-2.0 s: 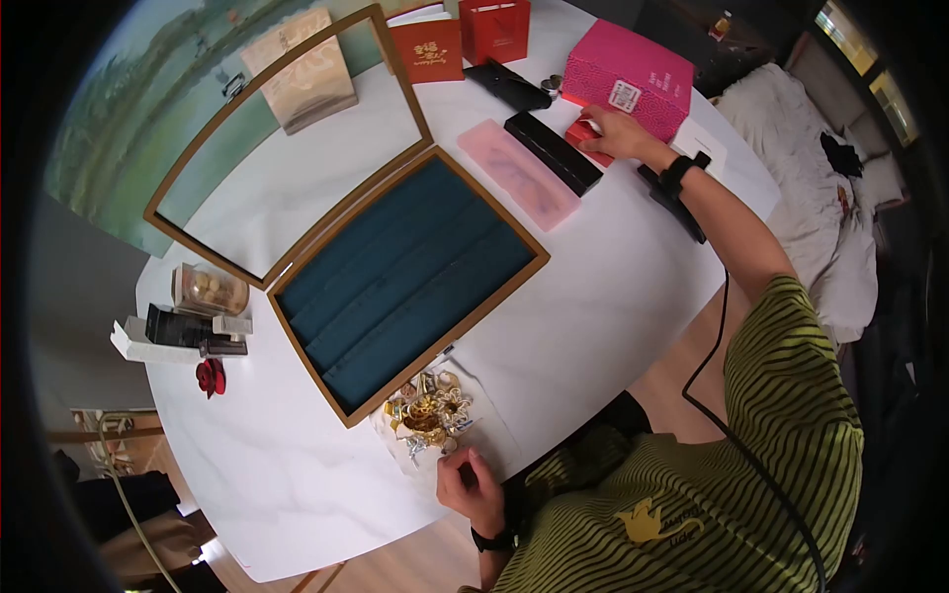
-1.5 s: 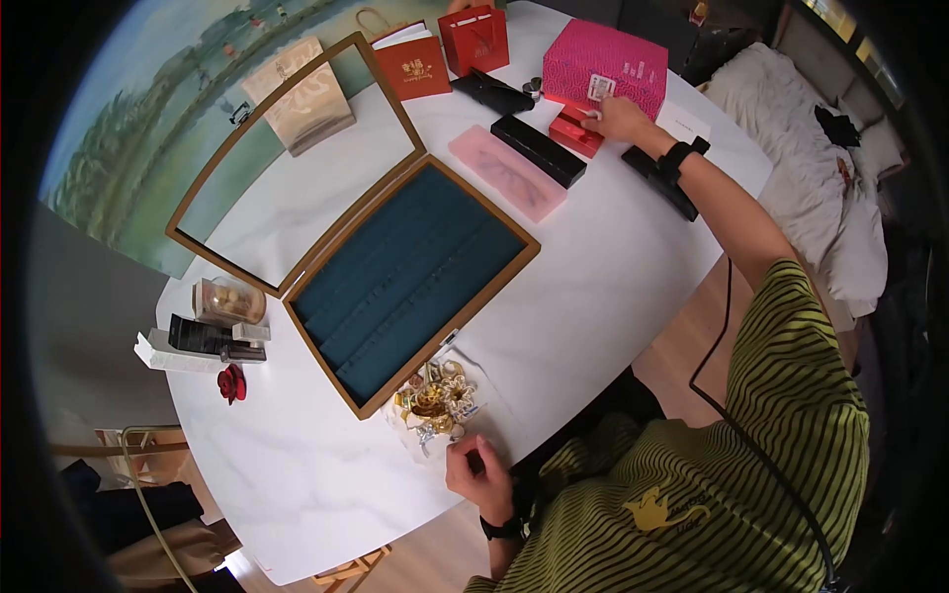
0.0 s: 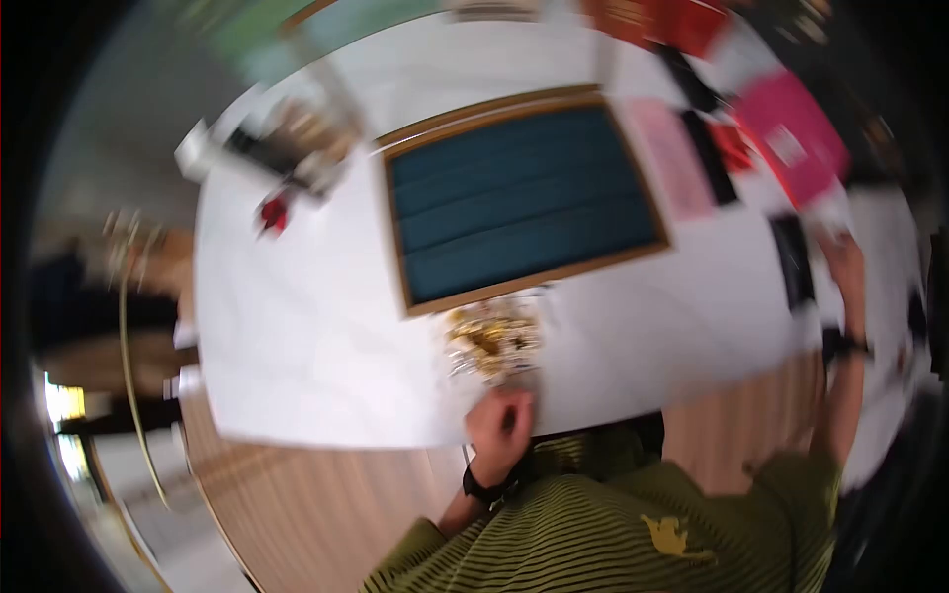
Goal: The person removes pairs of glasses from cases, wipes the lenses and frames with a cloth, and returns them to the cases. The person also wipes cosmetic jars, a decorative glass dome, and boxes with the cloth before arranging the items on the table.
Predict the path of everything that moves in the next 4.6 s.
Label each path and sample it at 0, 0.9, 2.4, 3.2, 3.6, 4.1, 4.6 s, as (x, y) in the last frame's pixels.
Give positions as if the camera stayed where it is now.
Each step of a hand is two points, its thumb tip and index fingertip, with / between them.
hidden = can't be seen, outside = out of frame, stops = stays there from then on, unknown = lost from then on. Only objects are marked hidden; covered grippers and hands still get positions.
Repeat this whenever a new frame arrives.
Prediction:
black leather glasses case: (792, 261) (792, 261) (792, 261) (774, 264) (707, 330) (643, 327) (639, 328)
small white cleaning cloth: (830, 225) (744, 341) (723, 366) (788, 315) (746, 374) (686, 388) (707, 361)
left hand: (526, 396)/(523, 400) (483, 402)/(477, 405) (488, 371)/(479, 344) (634, 407)/(639, 398) (717, 382)/(709, 335) (661, 376)/(642, 335) (657, 375)/(638, 335)
right hand: (821, 235)/(837, 233) (758, 313)/(753, 311) (741, 332)/(738, 328) (777, 281)/(791, 276) (730, 369)/(734, 338) (649, 395)/(662, 368) (689, 360)/(692, 351)

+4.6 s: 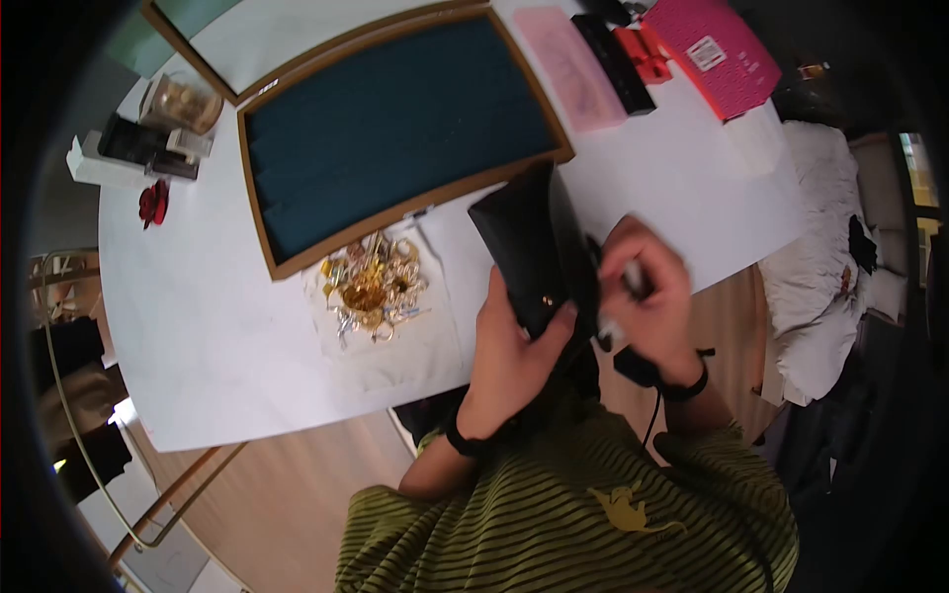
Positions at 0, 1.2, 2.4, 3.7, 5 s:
black leather glasses case: (534, 252) (524, 258) (478, 268) (561, 261) (502, 267)
purple-framed glasses: hidden hidden (457, 281) hidden (560, 256)
small white cleaning cloth: (629, 285) (636, 297) hidden hidden (566, 312)
left hand: (566, 308)/(534, 260) (556, 312)/(526, 253) (477, 326)/(450, 256) (577, 328)/(516, 253) (532, 357)/(517, 338)
right hand: (606, 284)/(607, 273) (642, 253)/(644, 224) (598, 268)/(587, 228) (583, 266)/(565, 253) (568, 248)/(557, 236)

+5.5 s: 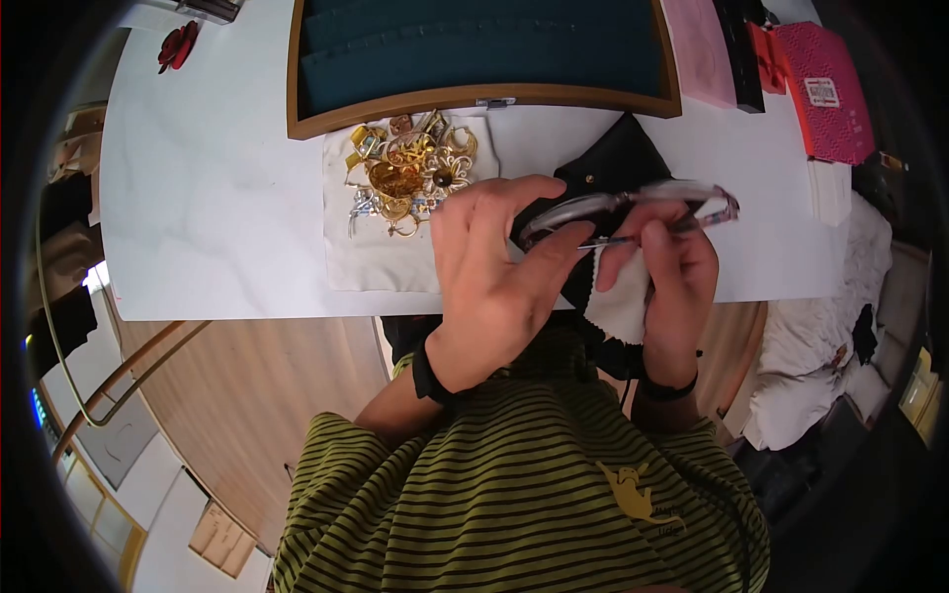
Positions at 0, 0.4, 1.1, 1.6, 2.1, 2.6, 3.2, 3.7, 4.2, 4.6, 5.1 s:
purple-framed glasses: (630, 208) (565, 157) (573, 246) (560, 247) (562, 253) (561, 237) (552, 206) (571, 171) (584, 145) (567, 149) (537, 172)
small white cleaning cloth: (620, 302) (683, 273) (704, 285) (719, 250) (716, 261) (724, 262) (724, 281) (704, 291) (685, 300) (728, 297) (701, 314)
left hand: (569, 256)/(583, 224) (535, 233)/(529, 215) (522, 269)/(537, 280) (517, 256)/(535, 260) (519, 254)/(533, 254) (513, 238)/(514, 219) (474, 227)/(482, 202) (517, 244)/(486, 203) (531, 321)/(472, 189) (466, 328)/(407, 157) (498, 252)/(419, 144)
right hand: (638, 224)/(628, 213) (684, 223)/(710, 202) (637, 280)/(649, 258) (673, 226)/(688, 208) (680, 239)/(692, 223) (678, 228)/(691, 209) (680, 244)/(709, 226) (686, 231)/(701, 214) (699, 237)/(719, 224) (677, 251)/(704, 245) (646, 271)/(665, 273)

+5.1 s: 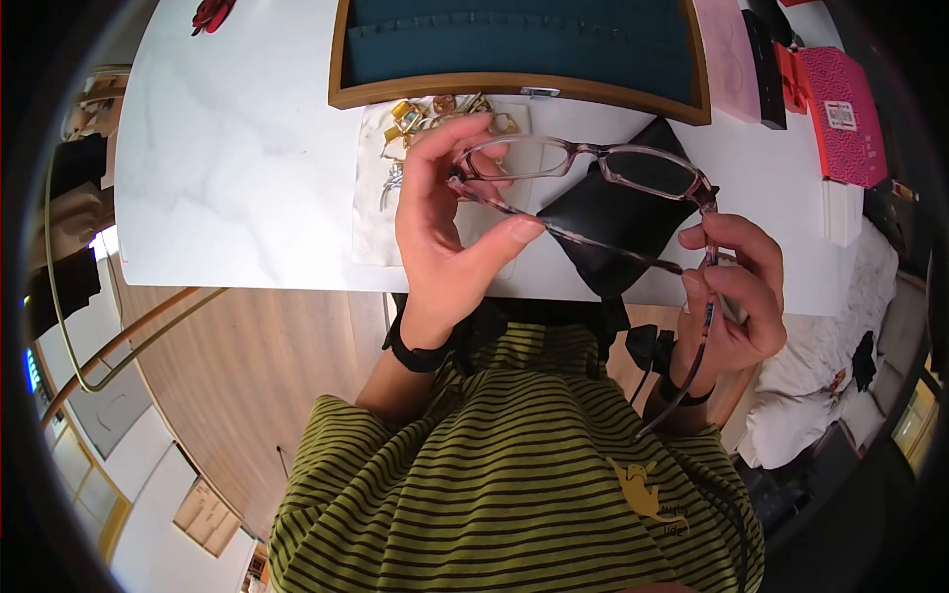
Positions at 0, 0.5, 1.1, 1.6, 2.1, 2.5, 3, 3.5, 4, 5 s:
black leather glasses case: (623, 211) (623, 211) (623, 211) (623, 211) (623, 211) (640, 200) (643, 205) (646, 207) (656, 214) (641, 194)
purple-framed glasses: (587, 156) (563, 164) (591, 219) (583, 247) (698, 204) (698, 242) (648, 235) hidden hidden hidden
small white cleaning cloth: (730, 304) (718, 299) (694, 280) (656, 279) (716, 240) (729, 250) (703, 262) (673, 254) (718, 263) hidden
left hand: (543, 229)/(474, 117) (538, 209)/(481, 136) (478, 252)/(539, 151) (579, 284)/(577, 171) (607, 244)/(607, 181) (594, 254)/(630, 209) (612, 220)/(639, 187) (611, 224)/(636, 191) (614, 241)/(634, 202) (612, 227)/(622, 197)
right hand: (678, 261)/(700, 260) (653, 267)/(675, 255) (615, 270)/(648, 246) (590, 294)/(608, 226) (654, 241)/(681, 185) (685, 258)/(695, 201) (663, 257)/(677, 213) (641, 250)/(654, 218) (667, 305)/(680, 266) (629, 309)/(621, 292)

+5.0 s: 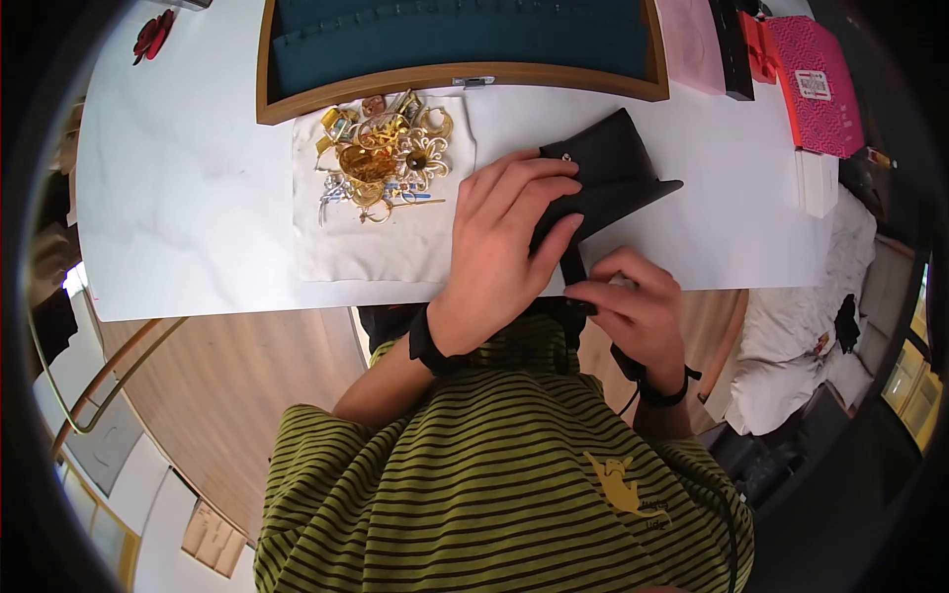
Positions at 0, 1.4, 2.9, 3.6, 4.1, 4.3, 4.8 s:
black leather glasses case: (593, 181) (578, 205) (659, 190) (774, 179) (756, 131) stops
small white cleaning cloth: hidden hidden hidden hidden (831, 192) (859, 169) hidden
left hand: (563, 220)/(571, 188) (571, 237)/(579, 186) (622, 301)/(645, 241) (563, 276)/(569, 271) stops
right hand: (589, 303)/(578, 287) (598, 164)/(600, 150) (643, 248)/(700, 215) (772, 197)/(804, 209) (824, 170)/(829, 173) (843, 154)/(881, 165) (826, 112)/(848, 98)

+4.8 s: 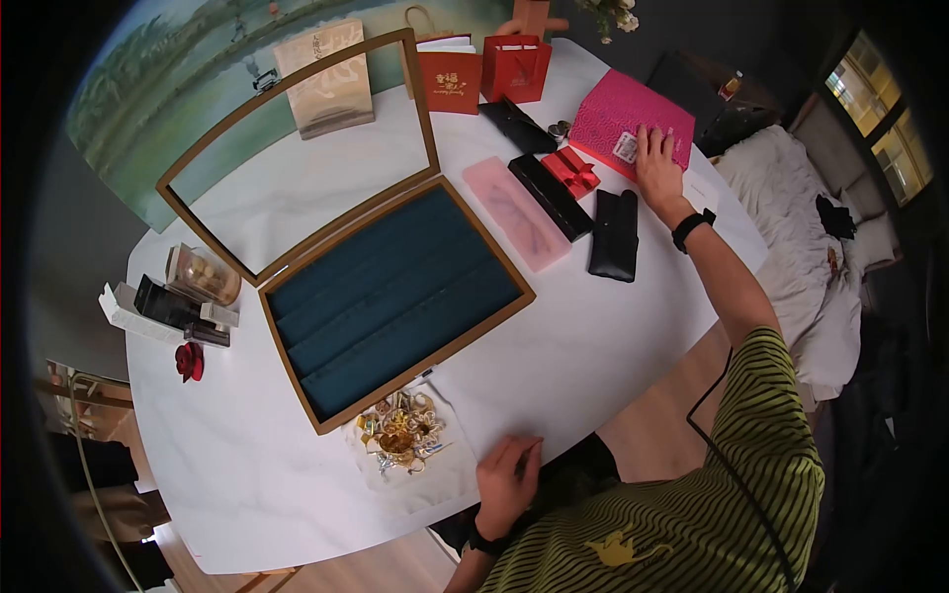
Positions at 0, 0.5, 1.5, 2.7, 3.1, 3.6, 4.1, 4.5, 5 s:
small dark cosmetic jar: (564, 127) (564, 127) (564, 127) (564, 127) (559, 174) (546, 274) (518, 432) (510, 449) (490, 442)
left hand: (537, 446)/(537, 442) (534, 448)/(534, 444) (531, 452)/(532, 447) (530, 451)/(530, 447) (526, 448)/(525, 440) (527, 447)/(525, 440) (513, 452)/(490, 428) (524, 452)/(503, 434) (492, 446)/(489, 447)
right hand: (645, 156)/(645, 126) (636, 171)/(649, 129) (625, 161)/(646, 129) (634, 104)/(633, 99) (557, 125)/(559, 119) (550, 98)/(559, 93) (510, 423)/(532, 425) (502, 437)/(523, 443) (490, 445)/(501, 444)

